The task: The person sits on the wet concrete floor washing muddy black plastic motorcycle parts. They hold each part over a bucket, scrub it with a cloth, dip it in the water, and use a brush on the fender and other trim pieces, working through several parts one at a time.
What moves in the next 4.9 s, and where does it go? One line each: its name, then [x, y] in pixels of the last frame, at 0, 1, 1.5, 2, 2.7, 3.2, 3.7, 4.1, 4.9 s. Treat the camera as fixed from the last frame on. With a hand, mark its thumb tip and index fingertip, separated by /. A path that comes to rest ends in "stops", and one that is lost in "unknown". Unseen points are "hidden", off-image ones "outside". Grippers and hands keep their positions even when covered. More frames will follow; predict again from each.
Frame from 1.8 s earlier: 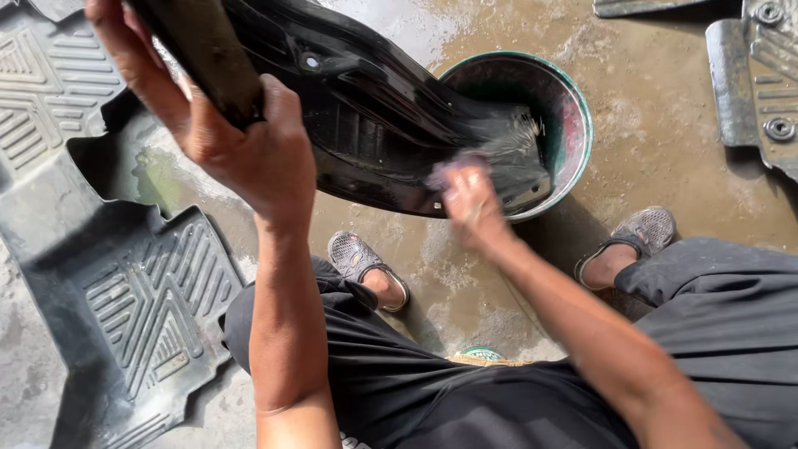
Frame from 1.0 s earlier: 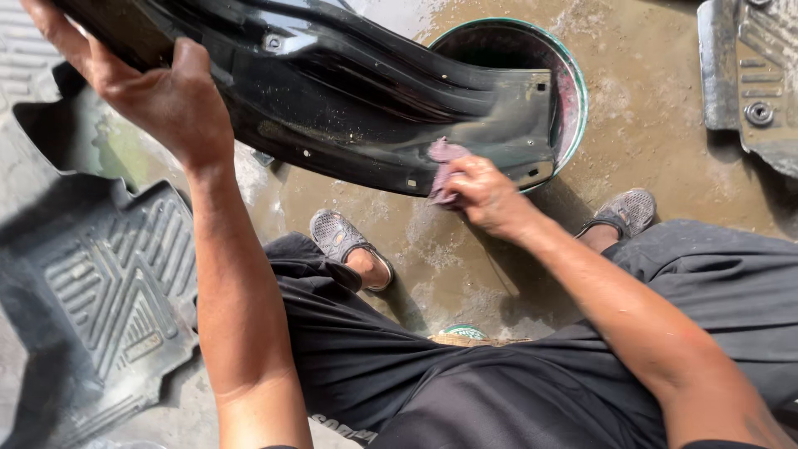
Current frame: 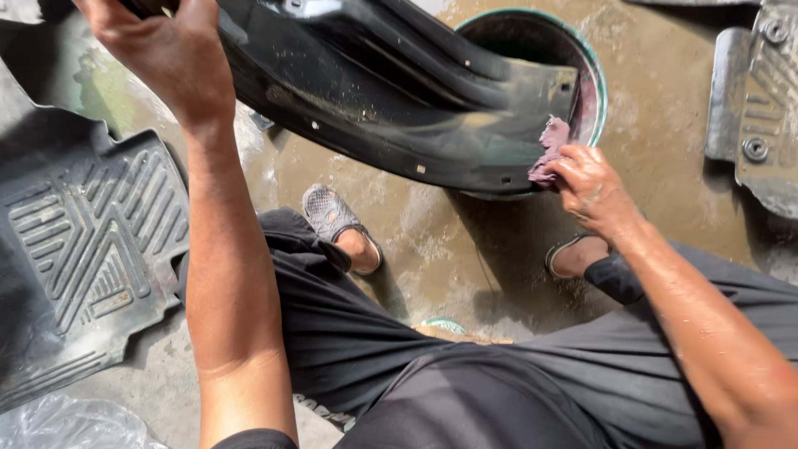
long curved black plastic fender liner: [337, 69] [272, 7] outside [419, 29] outside outside outside outside hidden
purple cloth: [550, 150] [416, 108] [432, 116] [608, 92] [623, 90] [382, 7] hidden hidden hidden
left hand: outside/[149, 1] [192, 3]/outside outside [379, 35]/[338, 12] [327, 8]/[317, 11] [329, 41]/[328, 38] [258, 14]/[259, 18] outside unknown
right hand: [563, 183]/[546, 166] [410, 149]/[406, 107] [435, 158]/[408, 119] [605, 132]/[578, 102] [611, 117]/[609, 90] [371, 76]/[367, 30] [364, 106]/[343, 52] [305, 102]/[282, 70] unknown

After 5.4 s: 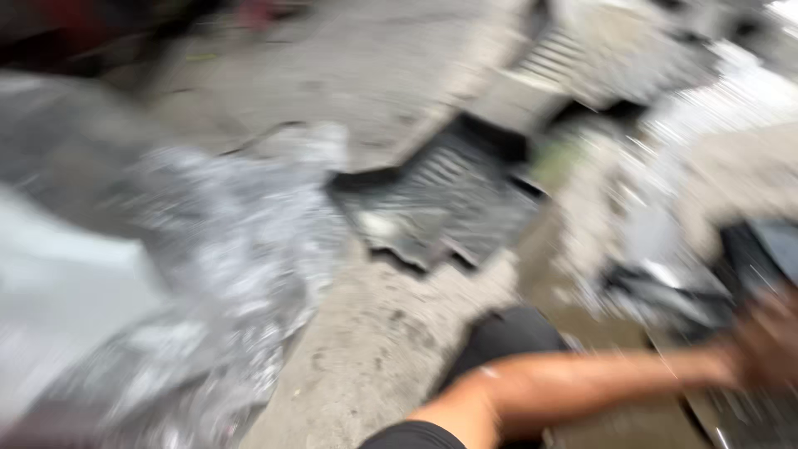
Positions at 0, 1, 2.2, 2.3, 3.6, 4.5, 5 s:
right hand: [701, 392]/[698, 382] outside outside outside outside outside outside

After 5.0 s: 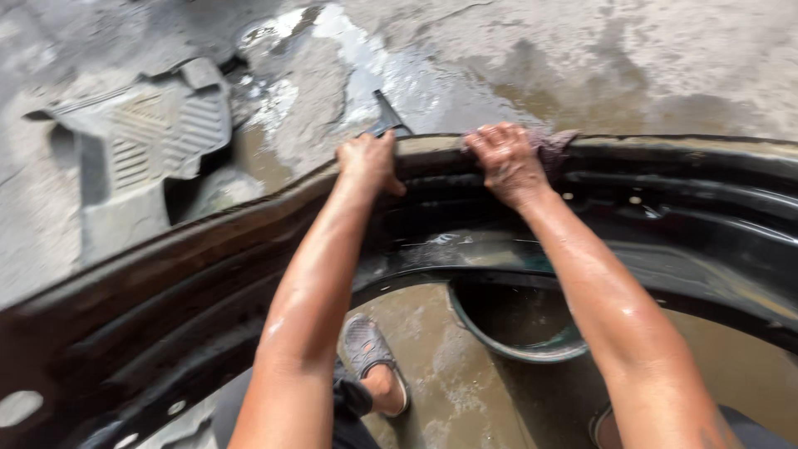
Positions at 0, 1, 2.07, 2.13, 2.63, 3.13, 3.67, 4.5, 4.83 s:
long curved black plastic fender liner: [449, 212] [481, 203] [510, 203] [518, 203] [490, 165] [466, 142] [474, 172] [470, 189] [478, 188]
purple cloth: [534, 146] [635, 179] outside outside [575, 211] [516, 299] [511, 311] [487, 162] [499, 160]
left hand: [400, 195]/[387, 131] [410, 177]/[387, 136] [413, 180]/[380, 149] [413, 182]/[379, 152] [379, 138]/[351, 121] [364, 129]/[342, 110] [380, 200]/[355, 171] [408, 211]/[400, 176] [406, 214]/[398, 173]
right hand: [490, 162]/[472, 138] [573, 161]/[572, 144] outside outside [600, 236]/[581, 231] [505, 302]/[515, 282] [502, 305]/[493, 310] [524, 176]/[504, 173] [523, 170]/[510, 161]

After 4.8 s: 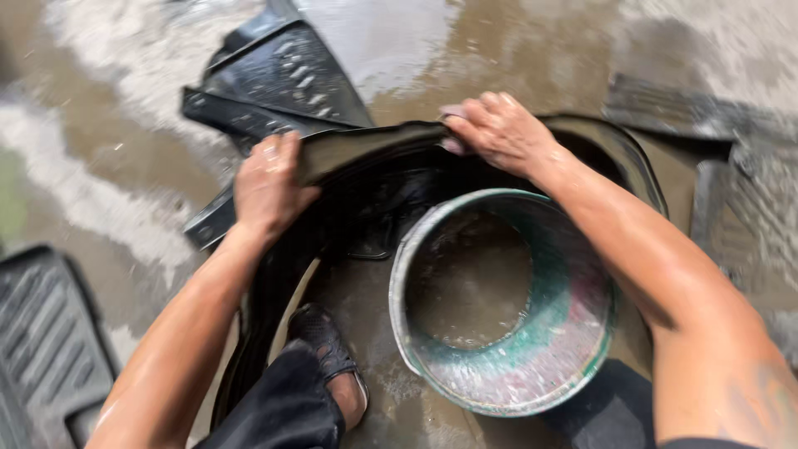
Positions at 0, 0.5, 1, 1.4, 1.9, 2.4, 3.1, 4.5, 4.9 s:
long curved black plastic fender liner: [418, 156] [459, 159] [427, 169] [403, 170] [414, 167] [402, 174] [396, 162] [421, 162] [373, 172]
purple cloth: [455, 127] [631, 161] [615, 254] [465, 277] [459, 290] [459, 290] [459, 290] [459, 290] hidden
white scrub brush: hidden hidden hidden hidden hidden [404, 168] [572, 145] [605, 159] [378, 133]
left hand: [313, 193]/[295, 133] [322, 204]/[302, 148] [333, 198]/[309, 136] [320, 203]/[289, 144] [313, 211]/[273, 145] [294, 225]/[263, 193] [288, 223]/[261, 194] [285, 238]/[263, 199] [293, 205]/[270, 170]
right hand: [481, 135]/[465, 120] [610, 178]/[632, 147] [587, 299]/[585, 251] [460, 275]/[461, 252] [453, 275]/[462, 256] [372, 145]/[384, 160] [530, 143]/[545, 142] [578, 147]/[596, 142] [348, 138]/[349, 139]

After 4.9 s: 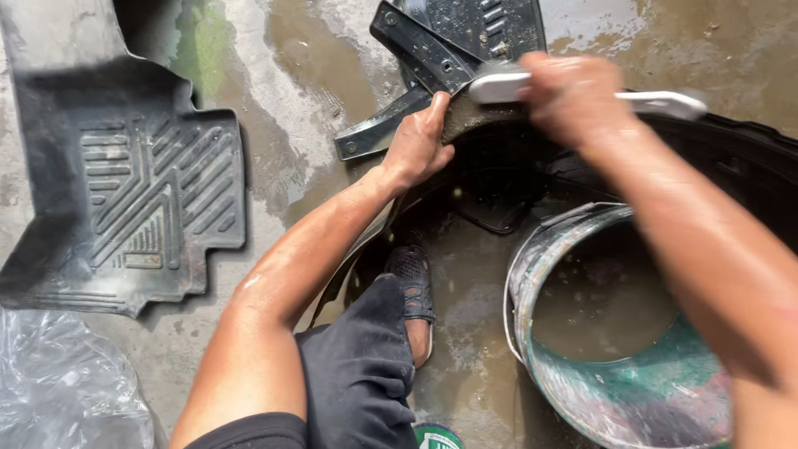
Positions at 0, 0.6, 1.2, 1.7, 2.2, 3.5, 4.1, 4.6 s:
long curved black plastic fender liner: [549, 137] [579, 103] [607, 81] [593, 88] [543, 101] [570, 110] [542, 120] [567, 94]
white scrub brush: [580, 95] [465, 123] [451, 184] [453, 192] [421, 221] [431, 302] [466, 193] [505, 137]
left hand: [450, 144]/[445, 101] [364, 235]/[385, 197] [392, 214]/[410, 173] [412, 195]/[434, 155] [364, 245]/[381, 202] [397, 247]/[409, 216] [392, 272]/[409, 246] [395, 279]/[412, 252]
right hand: [541, 91]/[543, 93] [463, 129]/[479, 111] [451, 146]/[469, 137] [452, 155]/[465, 160] [424, 187]/[434, 190] [433, 280]/[446, 242] [452, 212]/[468, 176] [491, 151]/[503, 108]

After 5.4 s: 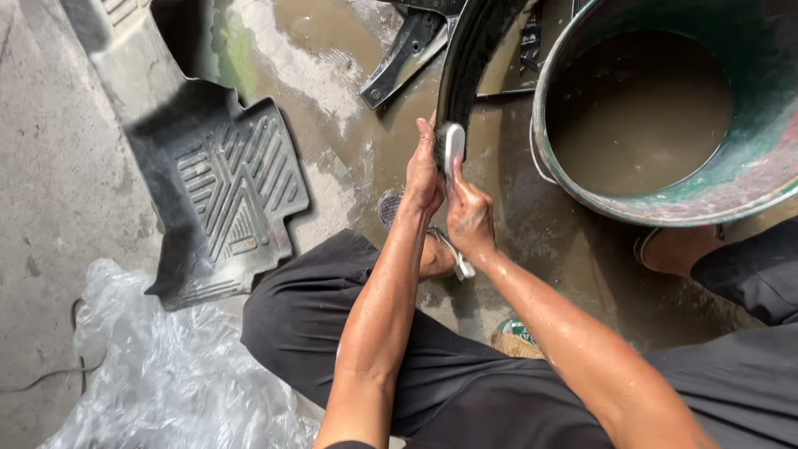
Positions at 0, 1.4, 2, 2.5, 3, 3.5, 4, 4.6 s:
long curved black plastic fender liner: [471, 44] outside outside [465, 25] [469, 36] [454, 39] outside outside
white scrub brush: [458, 193] [471, 157] [466, 140] [469, 191] [470, 201] [688, 80] [665, 109] [633, 150]
left hand: [423, 126]/[447, 111] [430, 137]/[438, 143] [420, 168]/[427, 166] [425, 127]/[442, 140] [426, 111]/[448, 107] [437, 109]/[444, 111] [441, 126]/[437, 100] [424, 82]/[447, 80]
right hand: [457, 169]/[458, 132] [464, 136]/[467, 105] [454, 108]/[457, 91] [458, 189]/[459, 156] [466, 186]/[467, 150] [660, 127]/[671, 98] [605, 160]/[609, 157] [446, 102]/[435, 73]

